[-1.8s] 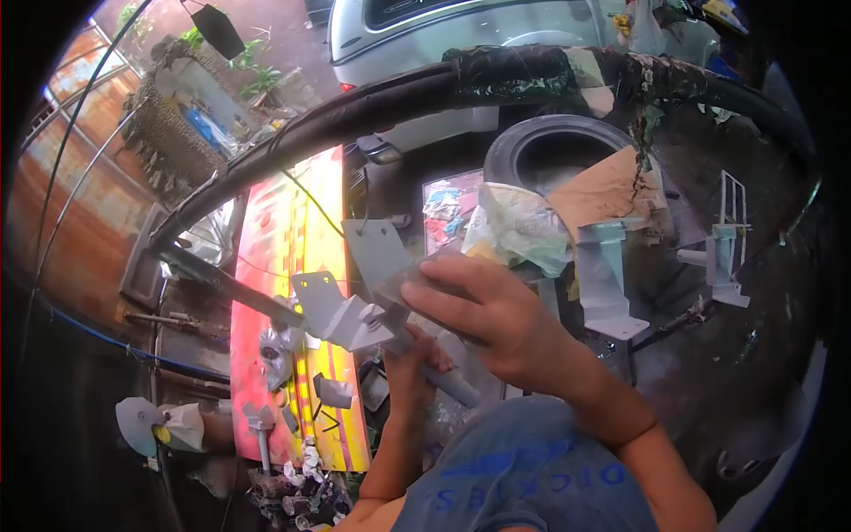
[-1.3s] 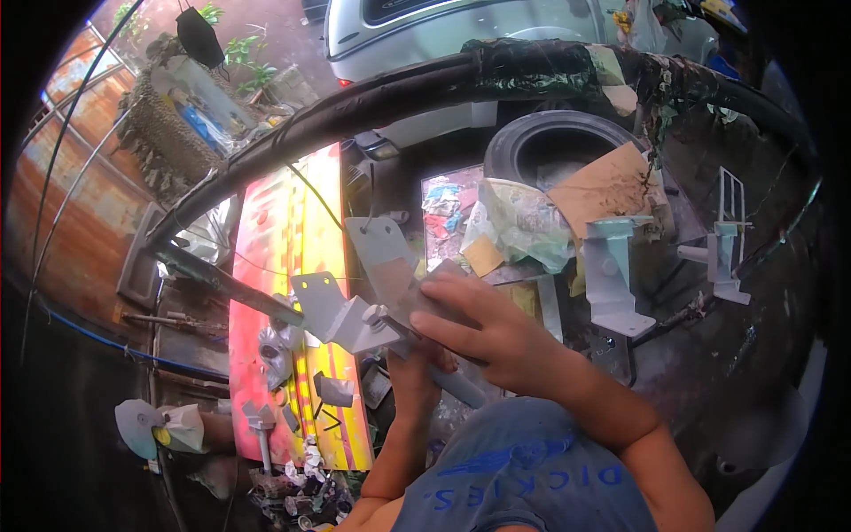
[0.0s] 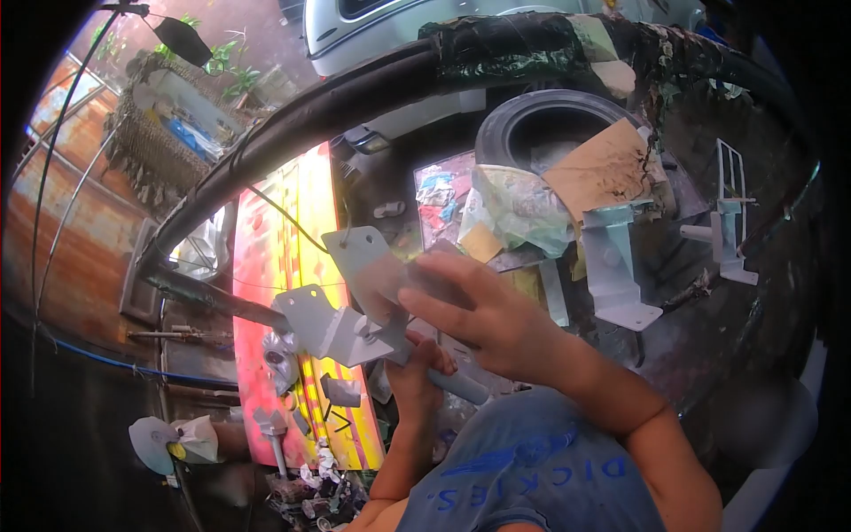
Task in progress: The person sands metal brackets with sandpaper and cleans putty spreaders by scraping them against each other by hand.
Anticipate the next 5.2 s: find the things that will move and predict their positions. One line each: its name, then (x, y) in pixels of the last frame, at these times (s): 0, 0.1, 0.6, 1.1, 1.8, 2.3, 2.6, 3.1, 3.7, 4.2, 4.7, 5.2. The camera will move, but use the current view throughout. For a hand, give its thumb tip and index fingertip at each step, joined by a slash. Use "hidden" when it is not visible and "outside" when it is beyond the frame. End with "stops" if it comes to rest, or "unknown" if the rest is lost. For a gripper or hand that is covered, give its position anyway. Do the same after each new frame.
flat rectangular putty spreader: (428, 277) (415, 272) (405, 282) (431, 271) (406, 301) (429, 271) (401, 267) (417, 309) (472, 258) (466, 260) (473, 280) (486, 263)
left hand: (426, 341)/(422, 339) (426, 340)/(421, 341) (423, 337)/(419, 329) (427, 338)/(419, 341) (414, 333)/(407, 319) (424, 336)/(415, 340) (423, 337)/(416, 340) (415, 329)/(404, 312) (420, 343)/(412, 341) (425, 349)/(414, 353) (425, 344)/(411, 340) (428, 341)/(416, 340)
right hand: (449, 333)/(406, 301) (435, 328)/(394, 291) (422, 340)/(376, 302) (446, 327)/(407, 282) (425, 354)/(382, 310) (447, 324)/(411, 266) (438, 305)/(388, 260) (432, 365)/(387, 320) (489, 276)/(478, 257) (476, 275)/(470, 260) (494, 300)/(487, 283) (501, 288)/(500, 252)

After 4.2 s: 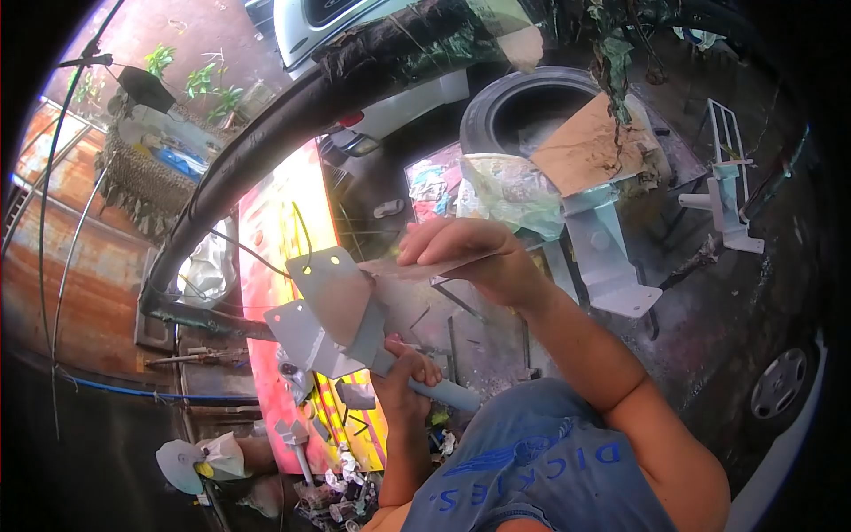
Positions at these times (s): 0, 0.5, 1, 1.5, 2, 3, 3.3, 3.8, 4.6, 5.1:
gray forked metal bracket with tube stem: (348, 326) (348, 324) (349, 321) (347, 316) (363, 285) (379, 275) stops
flat rectangular putty spreader: (428, 267) (439, 287) (453, 266) (491, 346) (523, 382) (442, 430) (444, 441) (405, 436) (461, 420) (433, 437)
flat putty spreader with pink filler blob: (355, 395) (355, 395) (355, 395) (355, 395) (355, 395) (355, 396) (352, 396) (341, 410) (347, 441) (341, 429)
left hand: (413, 354)/(403, 359) (413, 348)/(399, 345) (415, 346)/(404, 345) (414, 330)/(408, 330) (421, 274)/(406, 257) (356, 402)/(358, 410) (353, 397)/(354, 412) (332, 409)/(340, 398) (376, 418)/(382, 403) (358, 417)/(358, 397)
right hand: (442, 281)/(431, 268) (464, 303)/(450, 289) (471, 290)/(466, 253) (498, 361)/(499, 339) (534, 395)/(516, 373) (455, 441)/(442, 425) (453, 454)/(445, 436) (414, 444)/(397, 430) (480, 440)/(448, 428) (439, 467)/(415, 457)

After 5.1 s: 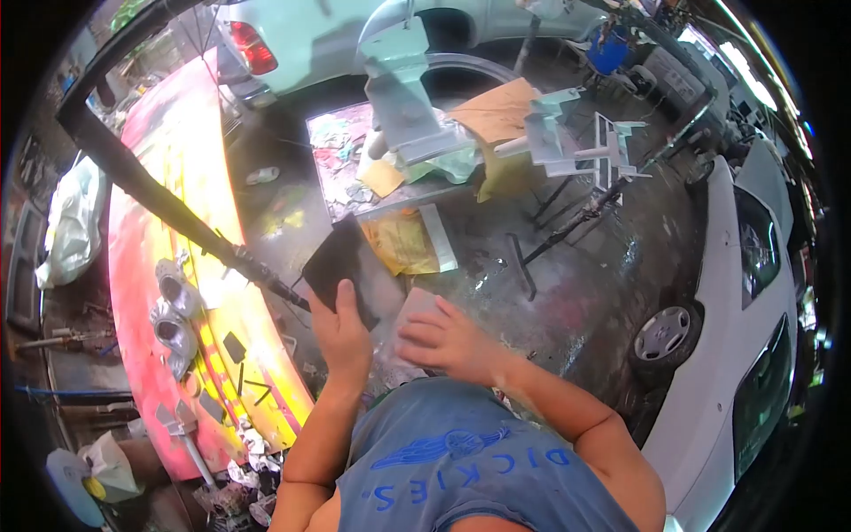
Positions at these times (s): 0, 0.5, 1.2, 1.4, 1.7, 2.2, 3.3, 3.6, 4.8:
flat rectangular putty spreader: (420, 319) (446, 296) (419, 312) (391, 313) (434, 303) (411, 326) (448, 291) (443, 322) (468, 291)
flat putty spreader with pink filler blob: (352, 273) (349, 296) (315, 283) (346, 300) (350, 310) (350, 285) (399, 328) (399, 328) (420, 298)
left hand: (345, 282)/(335, 264) (331, 293)/(324, 280) (305, 291)/(289, 274) (340, 295)/(337, 283) (339, 304)/(335, 291) (347, 287)/(341, 275) (383, 320)/(390, 303) (387, 316)/(395, 302) (410, 302)/(406, 287)
right hand: (431, 362)/(402, 353) (456, 330)/(432, 312) (431, 342)/(404, 318) (413, 348)/(382, 330) (451, 332)/(423, 313) (426, 370)/(399, 362) (449, 271)/(447, 258) (446, 300)/(445, 289) (479, 312)/(459, 294)

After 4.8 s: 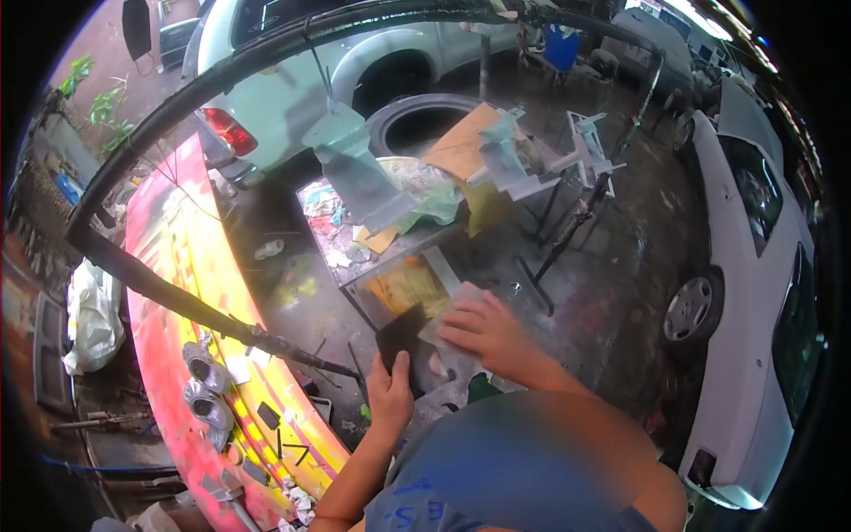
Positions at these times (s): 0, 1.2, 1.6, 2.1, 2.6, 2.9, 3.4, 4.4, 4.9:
flat rectangular putty spreader: (455, 332) (528, 283) (390, 119) (286, 155) (280, 143) (297, 135) (301, 121) (595, 279) (625, 269)
flat putty spreader with pink filler blob: (410, 348) (391, 341) (409, 313) (396, 293) (408, 290) (411, 289) (410, 290) (474, 321) (539, 306)
left hand: (403, 353)/(399, 340) (385, 363)/(387, 344) (397, 329)/(389, 327) (384, 306)/(389, 290) (392, 304)/(396, 286) (395, 305)/(399, 287) (393, 304)/(399, 284) (457, 327)/(456, 306) (526, 302)/(521, 281)
right hand: (470, 348)/(446, 337) (551, 292)/(545, 274) (422, 139)/(409, 112) (309, 179)/(306, 162) (306, 164)/(292, 148) (320, 157)/(313, 137) (320, 148)/(326, 131) (602, 306)/(584, 284) (645, 281)/(639, 269)

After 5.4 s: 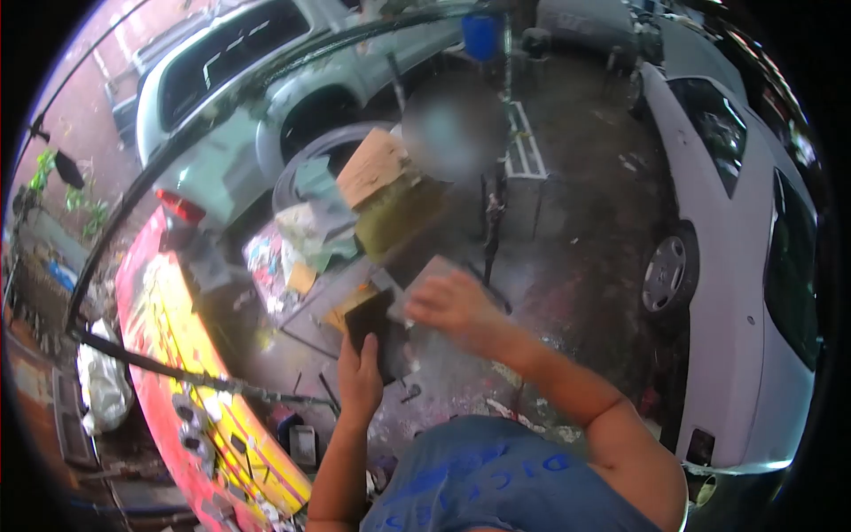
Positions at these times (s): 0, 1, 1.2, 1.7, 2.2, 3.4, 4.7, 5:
flat rectangular putty spreader: (428, 286) (443, 342) (444, 333) (421, 369) (413, 353) (429, 344) (423, 361) (418, 396)
flat putty spreader with pink filler blob: (375, 330) (390, 361) (387, 358) (378, 364) (362, 358) (396, 386) (359, 378) (364, 387)
left hand: (371, 335)/(366, 322) (370, 362)/(382, 351) (373, 355)/(375, 344) (369, 368)/(365, 356) (360, 367)/(354, 357) (382, 388)/(388, 373) (345, 381)/(347, 369) (358, 391)/(355, 381)
right hand: (440, 324)/(413, 313) (455, 364)/(446, 330) (453, 349)/(444, 315) (446, 397)/(416, 384) (433, 387)/(407, 383) (427, 329)/(421, 302) (445, 370)/(441, 349) (431, 406)/(403, 400)

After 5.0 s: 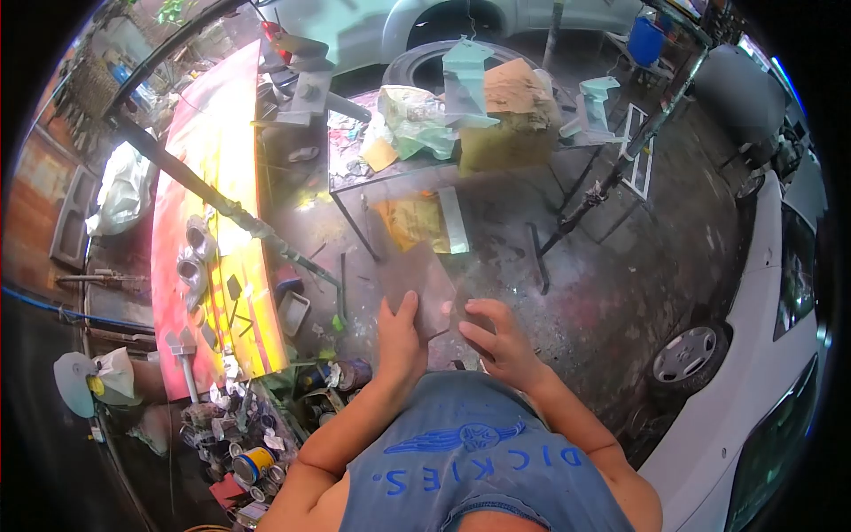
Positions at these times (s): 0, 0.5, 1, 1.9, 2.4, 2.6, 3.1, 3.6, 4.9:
flat rectangular putty spreader: (473, 330) (478, 294) (428, 309) (381, 261) (314, 241) (355, 237) (545, 296) (577, 324) (558, 338)
flat putty spreader with pink filler blob: (418, 291) (406, 291) (343, 274) (239, 286) (309, 227) (341, 221) (477, 256) (546, 306) (539, 252)
left hand: (411, 293)/(410, 280) (393, 296)/(394, 278) (333, 276)/(331, 262) (231, 288)/(233, 282) (301, 226)/(309, 225) (336, 222)/(343, 217) (467, 252)/(468, 243) (547, 303)/(543, 291) (545, 221)/(555, 232)
right hand: (475, 346)/(462, 327) (487, 292)/(485, 275) (436, 304)/(428, 286) (382, 254)/(388, 246) (319, 257)/(300, 229) (361, 267)/(342, 239) (556, 319)/(559, 294) (585, 316)/(600, 292) (580, 334)/(575, 311)

